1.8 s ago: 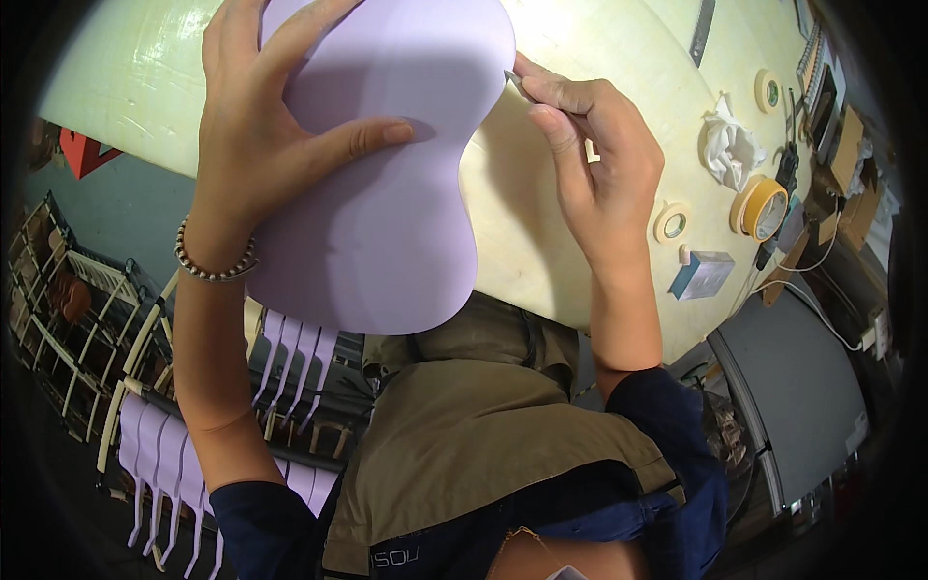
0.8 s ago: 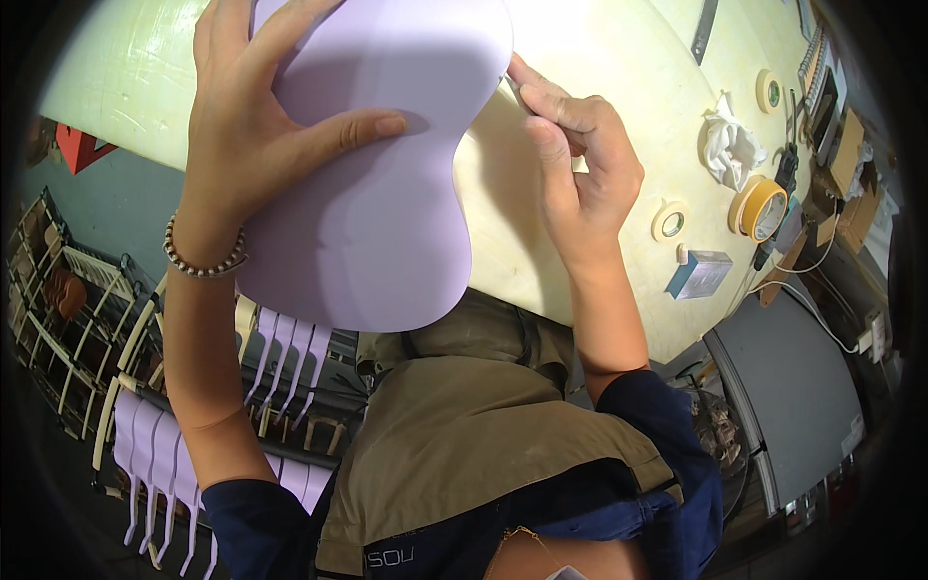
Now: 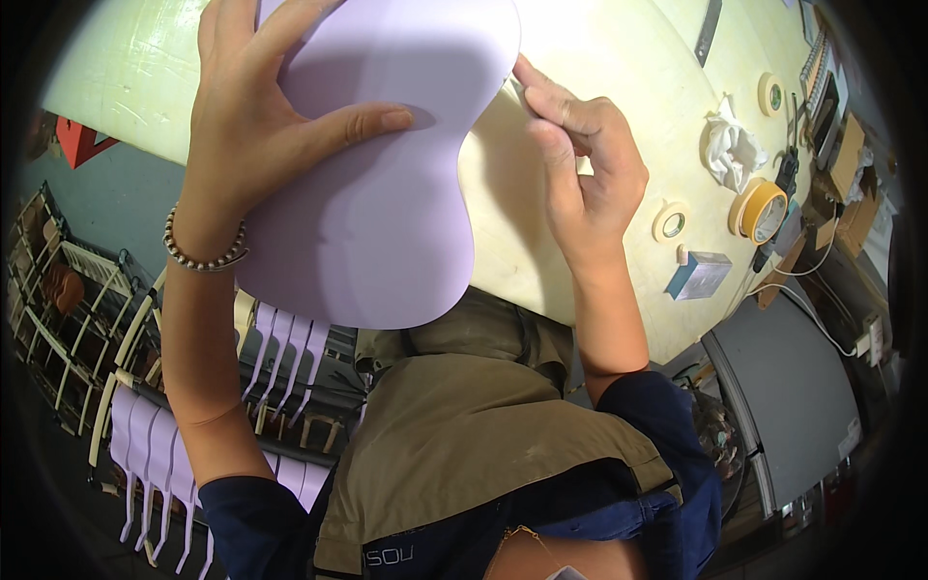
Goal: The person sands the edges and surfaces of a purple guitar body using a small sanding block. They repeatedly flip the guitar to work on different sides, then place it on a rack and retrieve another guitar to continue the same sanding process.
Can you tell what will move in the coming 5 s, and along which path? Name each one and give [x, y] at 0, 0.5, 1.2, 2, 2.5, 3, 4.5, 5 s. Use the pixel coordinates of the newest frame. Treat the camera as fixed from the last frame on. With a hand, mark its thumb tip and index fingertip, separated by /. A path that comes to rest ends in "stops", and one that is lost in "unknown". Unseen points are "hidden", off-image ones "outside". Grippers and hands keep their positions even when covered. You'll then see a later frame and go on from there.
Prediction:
purple ukulele: [377, 152] [368, 125] [363, 108] [320, 3] outside outside outside outside
small metal scraper blade: [519, 93] [512, 98] [656, 289] [563, 293] [639, 260] hidden hidden hidden
right hand: [514, 119]/[530, 112] [513, 126]/[531, 121] [647, 290]/[646, 267] [560, 289]/[533, 247] [662, 280]/[619, 213] [679, 266]/[662, 234] [684, 241]/[645, 188] [653, 216]/[597, 175]

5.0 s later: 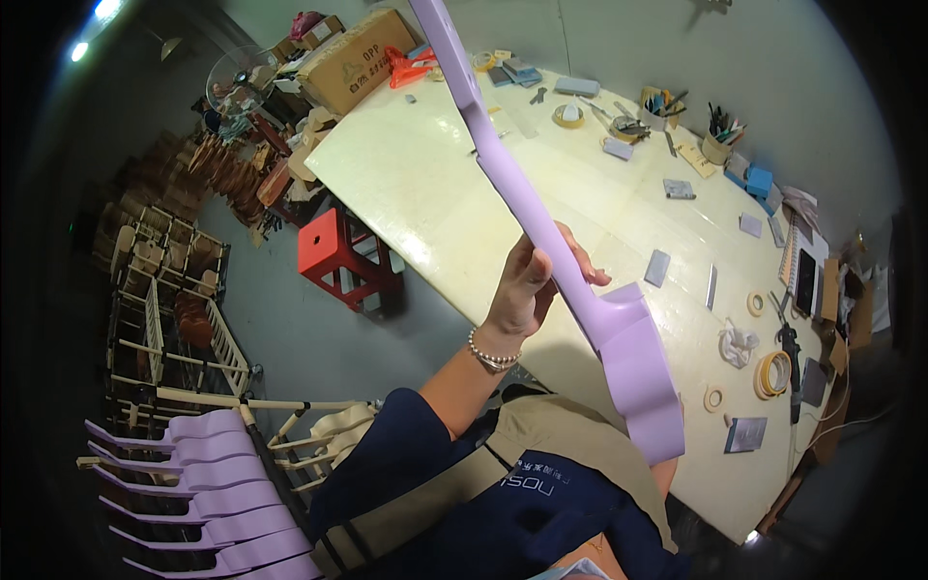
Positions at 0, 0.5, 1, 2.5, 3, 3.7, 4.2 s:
purple ukulele: [631, 352] [630, 347] [552, 351] [469, 346] [545, 264] [620, 365] [620, 365]
small metal scraper blade: hidden hidden [641, 403] [715, 433] [725, 418] [653, 440] [644, 438]
small white filler stick: [726, 419] [726, 419] [726, 419] [726, 419] [687, 418] [625, 413] [617, 419]
left hand: [533, 256]/[573, 246] [539, 259]/[578, 247] [517, 234]/[522, 210] [578, 389]/[546, 379] [607, 362]/[590, 349] [654, 418]/[664, 420] [644, 428]/[654, 432]
right hand: [697, 388]/[668, 378] [674, 387]/[642, 385] [664, 379]/[632, 385] [701, 421]/[701, 420] [720, 422]/[729, 418] [657, 445]/[646, 442] [646, 442]/[642, 448]

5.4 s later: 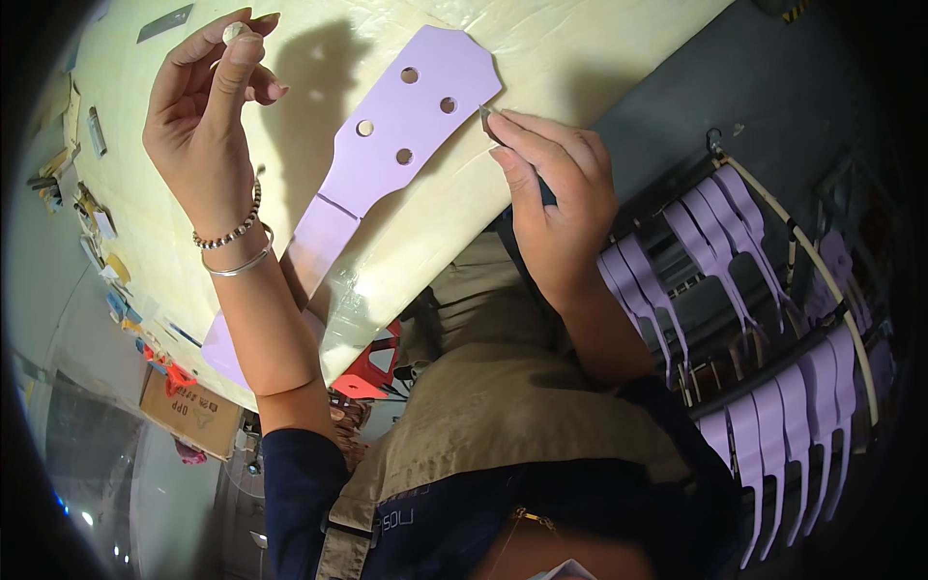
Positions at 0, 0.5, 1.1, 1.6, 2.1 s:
small white filler stick: [236, 33] [247, 36] [251, 34] stops
left hand: [238, 40]/[237, 25] [253, 39]/[250, 26] [258, 38]/[255, 20] stops

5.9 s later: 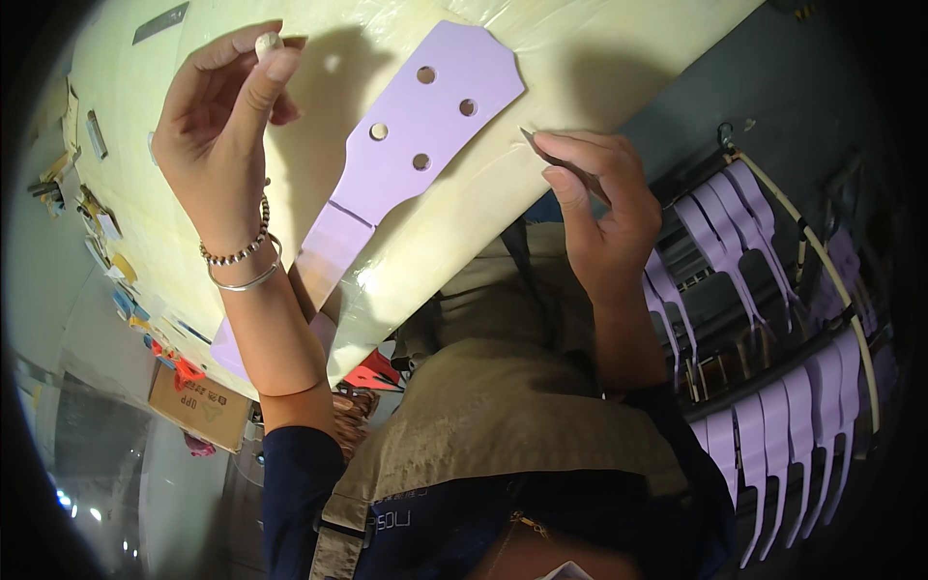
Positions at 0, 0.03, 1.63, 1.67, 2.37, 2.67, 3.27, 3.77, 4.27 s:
purple ukulele: [309, 283] [309, 283] [578, 346] [591, 319] [677, 269] [668, 251] [669, 259] [669, 259] hidden
purple ukulele: hidden hidden hidden hidden [697, 294] [697, 294] [704, 290] [668, 419] [468, 467]
small metal scraper blade: [538, 146] [542, 145] [290, 215] [327, 249] [599, 312] [624, 291] [635, 282] [576, 301] [276, 211]
left hand: [286, 49]/[270, 32] [290, 51]/[270, 33] [579, 348]/[586, 346] [597, 325]/[603, 323] [692, 260]/[696, 259] [696, 263]/[700, 257] [735, 276]/[750, 275] [678, 406]/[680, 389] [575, 560]/[564, 552]
right hand: [547, 165]/[545, 144] [552, 166]/[552, 144] [300, 201]/[294, 186] [331, 253]/[322, 234] [604, 321]/[594, 308] [628, 301]/[624, 287] [634, 291]/[628, 279] [583, 303]/[583, 294] [296, 208]/[317, 223]

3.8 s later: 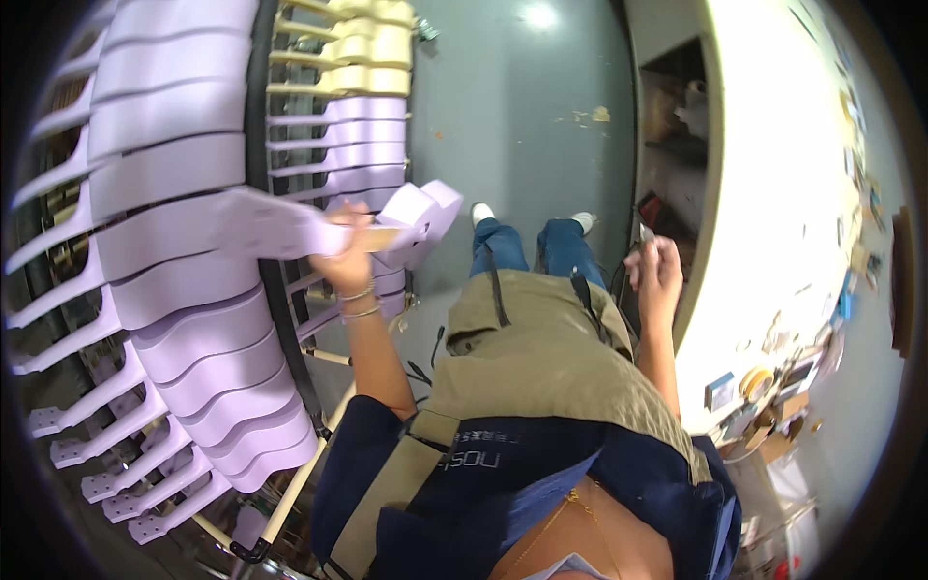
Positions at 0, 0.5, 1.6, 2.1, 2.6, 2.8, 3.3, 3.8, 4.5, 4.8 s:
purple ukulele: [410, 222] [772, 204] [826, 190] [837, 231] [746, 185] [731, 170] [798, 249] stops
small metal scraper blade: [644, 235] [781, 270] [786, 342] [780, 377] [727, 354] [752, 335] [768, 328] [792, 318] [780, 290] [777, 287]
small white filler stick: hidden hidden hidden hidden hidden hidden [796, 299] [792, 273] [785, 277] [782, 275]
left hand: [351, 216]/[355, 217] outside [820, 59]/[814, 66] [839, 94]/[836, 104] [776, 94]/[774, 107] [764, 81]/[752, 88] [801, 255]/[791, 255] [794, 275]/[786, 277] [784, 277]/[783, 285] [779, 274]/[781, 286]
right hand: [649, 245]/[644, 244] [776, 270]/[771, 261] [784, 338]/[784, 324] [782, 373]/[779, 358] [732, 342]/[727, 339] [752, 321]/[752, 324] [792, 301]/[793, 304] [793, 308]/[792, 320] [779, 299]/[774, 296] [778, 294]/[771, 293]

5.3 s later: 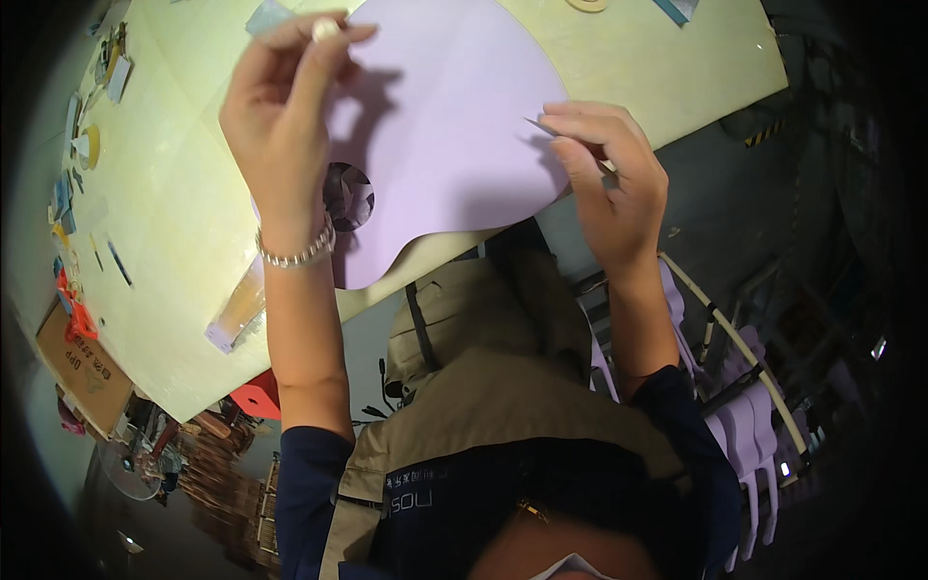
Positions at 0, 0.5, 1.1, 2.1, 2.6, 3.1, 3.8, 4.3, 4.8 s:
small metal scraper blade: [542, 126] [469, 98] [472, 97] [473, 87] [471, 89] [470, 90] [533, 98] [516, 88] [516, 88]
left hand: [326, 31]/[337, 23] [324, 14]/[329, 13] [328, 14]/[335, 13] [322, 10]/[336, 10] [330, 9]/[334, 9] unknown
right hand: [562, 130]/[556, 124] [500, 109]/[487, 96] [503, 106]/[487, 96] [513, 97]/[495, 74] [511, 99]/[493, 78] [514, 100]/[493, 77] [560, 115]/[551, 93] [549, 106]/[538, 84] [547, 106]/[538, 86]

